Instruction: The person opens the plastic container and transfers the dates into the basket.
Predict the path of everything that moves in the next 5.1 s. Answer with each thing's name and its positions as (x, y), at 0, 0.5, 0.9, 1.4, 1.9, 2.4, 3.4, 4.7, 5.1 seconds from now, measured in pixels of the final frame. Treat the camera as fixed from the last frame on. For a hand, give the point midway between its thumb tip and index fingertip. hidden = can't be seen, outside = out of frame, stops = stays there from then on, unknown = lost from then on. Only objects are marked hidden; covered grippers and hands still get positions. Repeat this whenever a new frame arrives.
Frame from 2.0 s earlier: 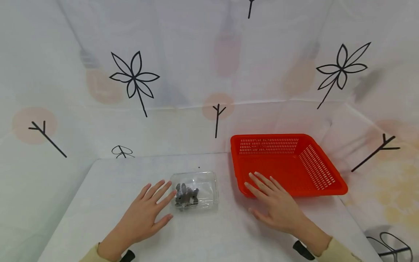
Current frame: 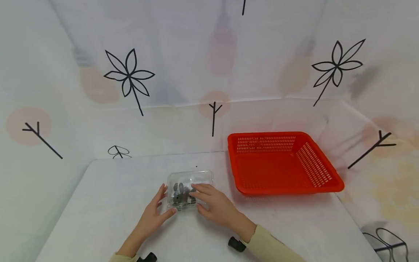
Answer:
right hand: (198, 201) (187, 205) (186, 201) (182, 200) (181, 202) (182, 190) (188, 193) (211, 193) (211, 183)

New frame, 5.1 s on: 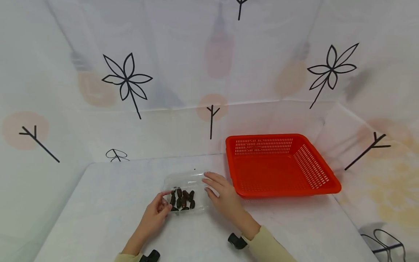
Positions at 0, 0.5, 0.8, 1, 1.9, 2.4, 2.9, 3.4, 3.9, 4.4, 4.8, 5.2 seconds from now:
dark brown date: (185, 194) (185, 194) (185, 194) (185, 194) (185, 194) (185, 194) (186, 197) (188, 200) (189, 204) (190, 203) (188, 192) (199, 179)
right hand: (209, 186) (216, 172) (216, 172) (214, 172) (188, 175) (188, 190) (191, 197) (192, 200) (194, 203) (194, 199) (194, 189) (205, 176)

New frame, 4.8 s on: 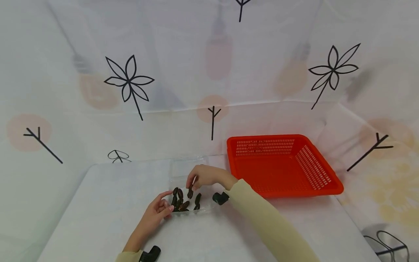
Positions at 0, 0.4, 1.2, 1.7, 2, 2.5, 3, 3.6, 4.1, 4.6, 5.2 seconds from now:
dark brown date: (190, 193) (200, 180) (246, 159) (259, 169) stops
right hand: (196, 189) (207, 177) (254, 158) (267, 167) (267, 167) (259, 154) (226, 158) (200, 182) (199, 197) (200, 202) (200, 197)

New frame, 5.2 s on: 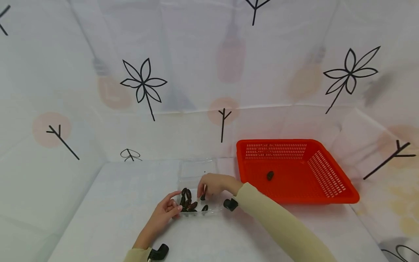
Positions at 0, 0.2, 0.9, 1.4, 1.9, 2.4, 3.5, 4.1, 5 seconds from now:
dark brown date: (203, 196) (204, 191) (234, 163) (260, 162) (274, 171) (277, 173) stops
right hand: (208, 198) (209, 193) (240, 164) (265, 163) (280, 170) (280, 165) (229, 170) (208, 185) (206, 210)

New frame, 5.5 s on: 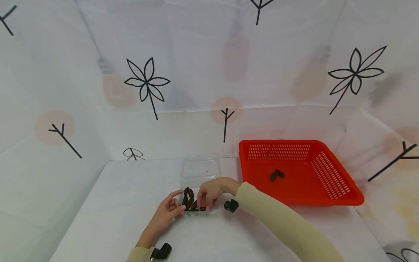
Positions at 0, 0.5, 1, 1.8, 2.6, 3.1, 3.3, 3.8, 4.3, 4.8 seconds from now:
dark brown date: (202, 208) (204, 197) (219, 178) (273, 165) (286, 175) (289, 178) stops
right hand: (209, 210) (210, 198) (226, 179) (279, 166) (294, 176) (290, 172) (284, 167) (266, 163) (248, 167) (225, 177)

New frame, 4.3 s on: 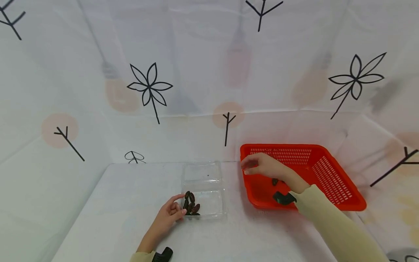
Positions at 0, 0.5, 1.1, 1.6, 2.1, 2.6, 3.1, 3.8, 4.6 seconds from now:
reddish-brown date: (196, 208) (196, 208) (196, 208) (196, 208) (196, 210) (199, 208) (212, 191) (251, 168) (279, 173)
right hand: (248, 170) (225, 180) (206, 193) (202, 207) (203, 212) (205, 208) (217, 191) (257, 168) (287, 174)

